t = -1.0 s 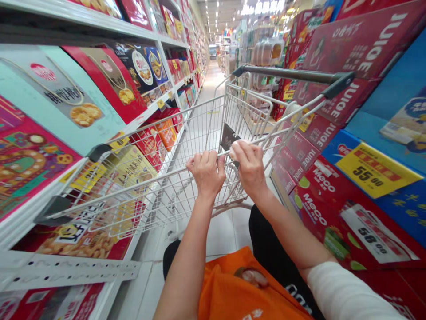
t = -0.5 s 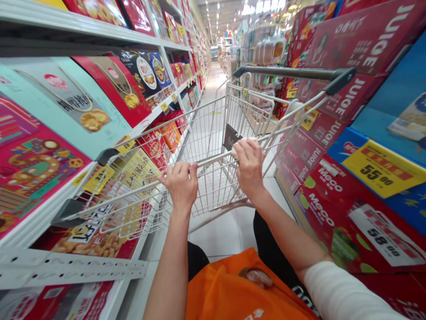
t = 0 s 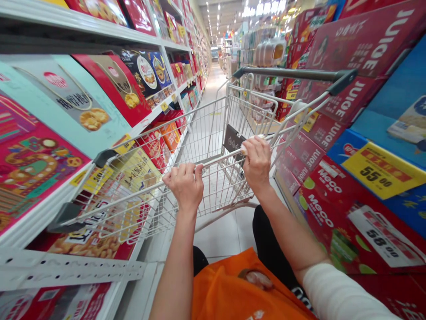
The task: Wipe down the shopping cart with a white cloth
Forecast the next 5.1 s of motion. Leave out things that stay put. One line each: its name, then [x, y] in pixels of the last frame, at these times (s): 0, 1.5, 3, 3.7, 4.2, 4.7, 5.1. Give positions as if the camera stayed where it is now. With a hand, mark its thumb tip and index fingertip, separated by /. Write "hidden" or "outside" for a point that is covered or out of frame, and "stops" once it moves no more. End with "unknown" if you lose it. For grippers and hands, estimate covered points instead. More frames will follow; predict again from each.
small white cloth: [254, 142] [255, 145] [225, 158] [218, 154] [212, 164] [262, 129] [228, 149]
left hand: [201, 165]/[197, 173] [205, 167]/[203, 174] [206, 166]/[203, 172] [173, 175]/[176, 185] [185, 176]/[186, 185] [189, 177]/[189, 187] [187, 181]/[187, 186]
right hand: [247, 149]/[239, 144] [254, 162]/[251, 146] [226, 166]/[218, 159] [220, 154]/[218, 158] [217, 161]/[212, 163] [263, 135]/[255, 129] [223, 164]/[213, 160]

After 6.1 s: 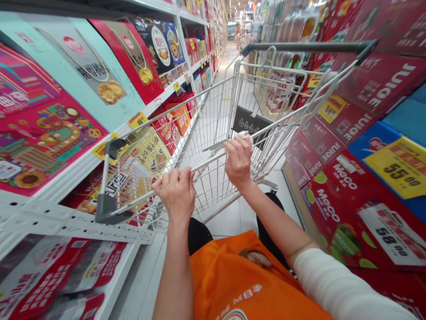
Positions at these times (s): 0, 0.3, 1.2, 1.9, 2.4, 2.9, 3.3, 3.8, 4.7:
small white cloth: [244, 138] [226, 143] [255, 131] [261, 123] [208, 166] [190, 182] [184, 191] [189, 184] [180, 217]
metal wire shopping cart: [221, 146] [223, 144] [217, 144] [218, 141] [220, 141] [208, 149] [202, 156] [193, 159] [192, 160]
left hand: [192, 173]/[190, 172] [192, 179]/[187, 172] [179, 192]/[177, 200] [188, 189]/[184, 199] [183, 195]/[183, 191] [158, 233]/[147, 205] [132, 269]/[123, 227] [129, 277]/[120, 227] [139, 258]/[164, 207]
right hand: [230, 152]/[219, 145] [217, 161]/[208, 157] [247, 142]/[239, 137] [253, 132]/[246, 132] [193, 185]/[187, 181] [177, 207]/[167, 202] [167, 212]/[157, 207] [184, 203]/[170, 196] [182, 239]/[168, 242]

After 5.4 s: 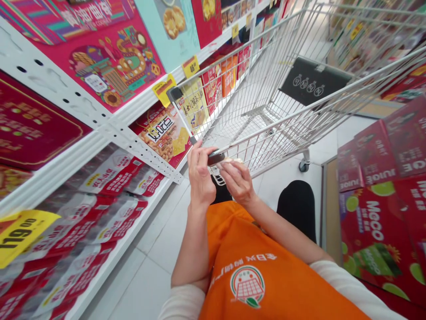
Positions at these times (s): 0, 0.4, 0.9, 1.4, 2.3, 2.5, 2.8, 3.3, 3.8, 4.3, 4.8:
small white cloth: [233, 163] [236, 154] [235, 155] [236, 152] [240, 149] [227, 151] [226, 149] [232, 147] [238, 144] [232, 142] [249, 144]
metal wire shopping cart: [268, 103] [270, 102] [273, 100] [272, 101] [272, 104] [272, 103] [271, 101] [270, 100] [268, 101] [270, 100] [275, 97]
left hand: [201, 171]/[218, 151] [193, 156]/[220, 153] [219, 144]/[236, 143] [219, 155]/[231, 145] [202, 152]/[221, 146] [201, 151]/[219, 146] [197, 147]/[215, 144] [202, 150]/[216, 145] [192, 150]/[207, 146] [186, 148]/[203, 145] [235, 127]/[242, 130]
right hand: [221, 176]/[214, 173] [229, 172]/[223, 167] [226, 171]/[220, 166] [230, 168]/[222, 165] [238, 159]/[231, 159] [225, 163]/[218, 161] [229, 159]/[223, 156] [230, 155]/[223, 154] [233, 157]/[226, 155] [229, 155]/[224, 156] [236, 155]/[231, 153]

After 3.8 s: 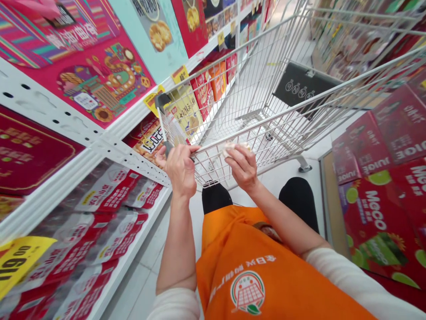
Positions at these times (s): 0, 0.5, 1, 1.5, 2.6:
small white cloth: [233, 149] [227, 148] [244, 148] [247, 134] [260, 130]
metal wire shopping cart: [257, 107] [259, 106] [263, 102] [264, 100] [267, 97]
left hand: [187, 161]/[202, 154] [180, 160]/[198, 154] [227, 134]/[235, 136] [228, 142]/[234, 138] [231, 140]/[231, 140]
right hand: [229, 162]/[222, 161] [226, 161]/[221, 162] [233, 160]/[227, 159] [238, 155]/[232, 152] [253, 147]/[246, 147]

